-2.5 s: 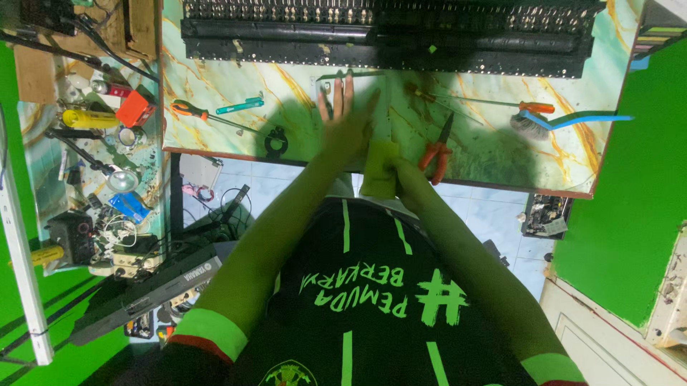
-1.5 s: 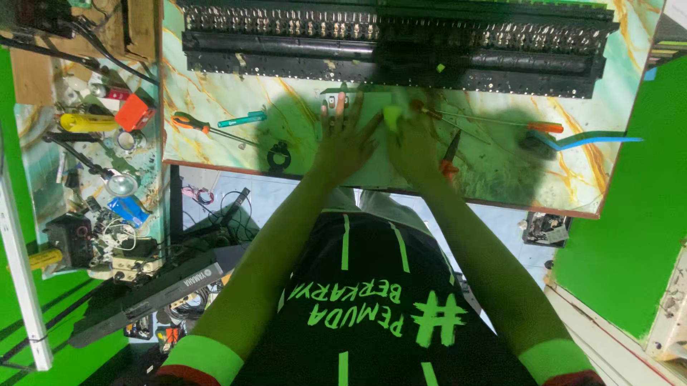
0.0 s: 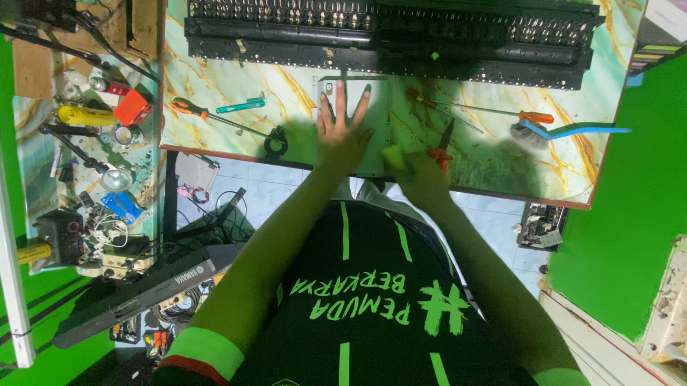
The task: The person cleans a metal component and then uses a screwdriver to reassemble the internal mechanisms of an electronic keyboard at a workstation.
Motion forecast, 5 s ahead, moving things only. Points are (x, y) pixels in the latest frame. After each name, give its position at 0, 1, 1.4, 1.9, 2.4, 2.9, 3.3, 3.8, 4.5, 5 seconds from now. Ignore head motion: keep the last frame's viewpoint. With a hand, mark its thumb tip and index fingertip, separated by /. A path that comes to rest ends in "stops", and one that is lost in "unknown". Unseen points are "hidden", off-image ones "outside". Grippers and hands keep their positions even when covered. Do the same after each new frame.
yellow sponge: (395, 160) (390, 153) (401, 144) (387, 148) (420, 139) (402, 106) (393, 153) (396, 118) (395, 158) (405, 168)
left hand: (374, 131)/(367, 94) (379, 133)/(356, 78) (385, 160)/(361, 106) (365, 171)/(376, 103) (356, 171)/(371, 107) (376, 163)/(381, 110) (378, 164)/(384, 110) (378, 163)/(385, 110) (381, 162)/(387, 110) (368, 163)/(367, 120)
right hand: (398, 174)/(401, 167) (397, 156)/(392, 154) (406, 143)/(414, 131) (391, 158)/(398, 154) (407, 137)/(429, 131) (394, 114)/(411, 92) (390, 156)/(398, 142) (392, 125)/(401, 113) (392, 158)/(397, 156) (400, 168)/(418, 149)

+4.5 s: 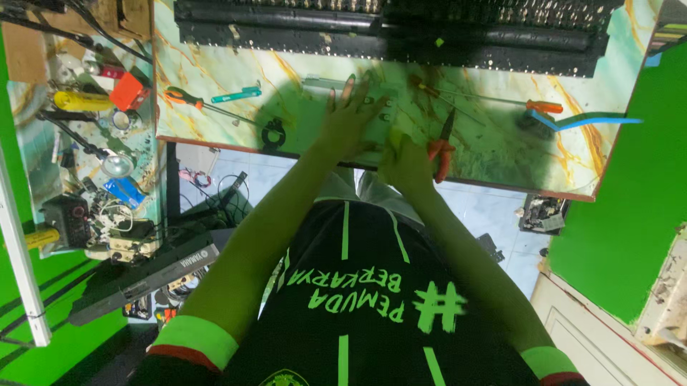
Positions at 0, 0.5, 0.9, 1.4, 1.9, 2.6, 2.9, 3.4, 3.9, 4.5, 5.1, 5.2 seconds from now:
silver metal cover plate: (346, 121) (348, 120) (368, 114) (381, 121) (385, 127) (372, 122) (370, 114) (359, 98) (334, 46) (317, 25) (323, 15) (325, 10)
yellow sponge: (394, 145) (404, 155) (411, 125) (434, 148) (443, 185) (434, 178) (430, 175) (427, 158) (419, 105) (416, 77) (414, 77) (419, 74)
left hand: (380, 148)/(387, 93) (366, 149)/(366, 104) (338, 114)/(310, 85) (324, 104)/(329, 102) (320, 149)/(312, 106) (308, 150)/(304, 85) (311, 130)/(297, 77) (305, 122)/(272, 60) (284, 71)/(234, 20) (251, 48)/(225, 22) (252, 33)/(227, 4) (269, 37)/outside
right hand: (391, 144)/(396, 142) (399, 155)/(419, 136) (417, 120)/(430, 106) (448, 143)/(454, 130) (458, 190)/(455, 165) (412, 176)/(426, 156) (412, 172)/(427, 150) (406, 150)/(421, 127) (401, 102)/(411, 71) (390, 71)/(405, 37) stops

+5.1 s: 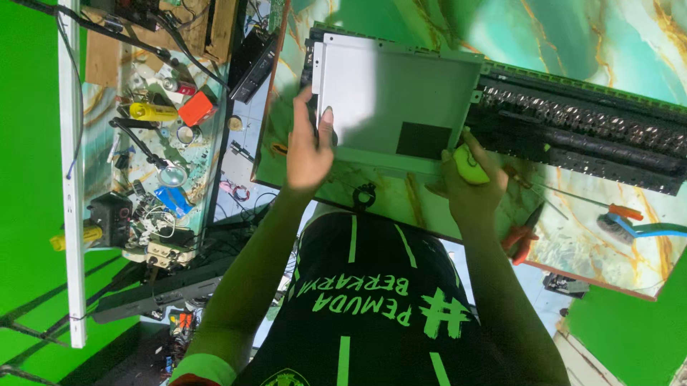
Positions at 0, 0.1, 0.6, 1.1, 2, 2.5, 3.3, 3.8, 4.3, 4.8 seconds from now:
silver metal cover plate: (395, 105) (398, 102) (402, 89) (411, 2) outside outside stops
yellow sponge: (469, 165) (474, 163) (465, 154) (477, 49) outside (521, 44) (542, 226) (583, 265) (561, 254) (573, 213)
small yellow-green tape scrap: (523, 140) (523, 140) (523, 140) (523, 140) (523, 140) (523, 140) (523, 140) (523, 140) (523, 140) (541, 160)
left hand: (331, 113)/(313, 87) (346, 120)/(318, 82) (348, 99)/(330, 60) (343, 2)/outside outside outside (446, 196)/(438, 195) (489, 217)/(494, 193) (530, 196)/(547, 146) (527, 201)/(538, 158)
right hand: (447, 157)/(465, 133) (451, 155)/(468, 131) (450, 147)/(463, 120) (461, 49)/(473, 30) outside (533, 26)/(562, 6) (547, 228)/(541, 221) (588, 276)/(598, 256) (567, 278)/(587, 251) (548, 222)/(590, 191)

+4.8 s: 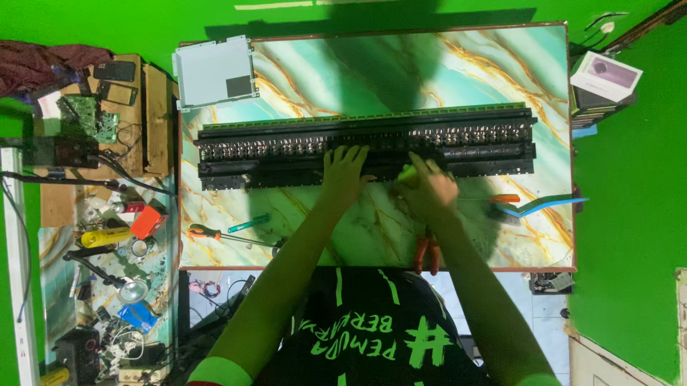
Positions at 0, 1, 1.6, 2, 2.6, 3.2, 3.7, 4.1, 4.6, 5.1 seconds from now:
yellow sponge: (407, 176) (432, 163) (429, 159) (402, 191) (378, 215) (352, 207) (354, 183) (393, 174) stops
small yellow-green tape scrap: (414, 161) (413, 166) (400, 162) (372, 188) hidden hidden hidden hidden hidden hidden
left hand: (375, 179)/(366, 146) (378, 182)/(369, 148) (377, 186)/(368, 149) (369, 188)/(371, 183) (335, 237)/(333, 224) (291, 189)/(289, 174) (332, 171)/(334, 165) (329, 154)/(332, 145) (334, 158)/(338, 148) (334, 157)/(340, 143)
right hand: (394, 189)/(410, 157) (420, 165)/(422, 160) (417, 161)/(418, 157) (390, 183)/(390, 177) (365, 206)/(370, 205) (347, 216)/(356, 199) (341, 186)/(356, 158) (348, 174)/(343, 156) (350, 166)/(344, 159) (348, 170)/(345, 163)

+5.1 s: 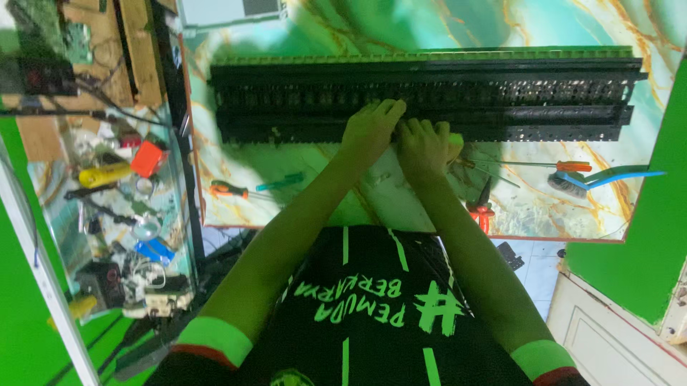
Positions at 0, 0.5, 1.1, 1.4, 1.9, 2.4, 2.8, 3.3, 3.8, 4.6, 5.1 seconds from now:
yellow sponge: (454, 146) (456, 148) (439, 159) (431, 164) (418, 172) (423, 175) (426, 170) (371, 136) (363, 150) (362, 163) (340, 185)
left hand: (388, 121)/(397, 104) (373, 177)/(375, 167) (350, 145)/(361, 125) (348, 141)/(366, 123) (288, 139)/(277, 132) (292, 132)/(288, 131) (294, 134)/(288, 133) (279, 117)/(277, 106) (281, 112)/(283, 100) (265, 175)/(261, 172) (235, 169)/(240, 154)
right hand: (403, 138)/(401, 129) (393, 136)/(397, 126) (367, 148)/(376, 136) (372, 155)/(378, 137) (371, 157)/(373, 133) (374, 152)/(381, 124) (371, 152)/(379, 127) (313, 132)/(320, 119) (304, 138)/(319, 125) (306, 143)/(324, 132) (292, 169)/(306, 156)

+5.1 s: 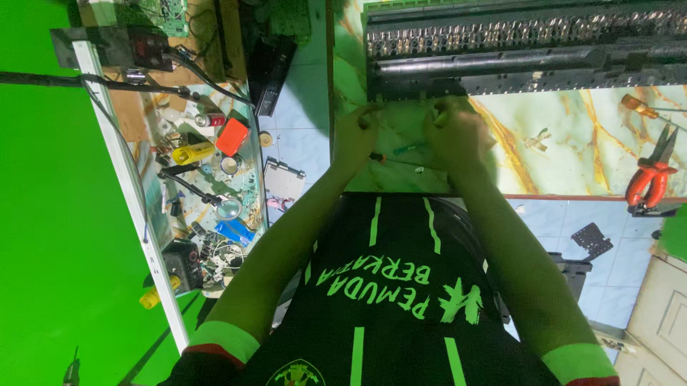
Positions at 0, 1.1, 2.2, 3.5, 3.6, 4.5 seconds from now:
yellow sponge: (483, 137) (456, 114) hidden (426, 138) (434, 134) (475, 141)
left hand: (374, 123)/(375, 108) (379, 108)/(399, 77) (395, 117)/(403, 80) (418, 91)/(420, 79) (413, 96)/(420, 81) (418, 102)/(408, 69)
right hand: (426, 123)/(441, 109) (387, 117)/(397, 111) (444, 130)/(446, 117) (432, 102)/(428, 101) (444, 96)/(440, 94) (474, 132)/(479, 103)

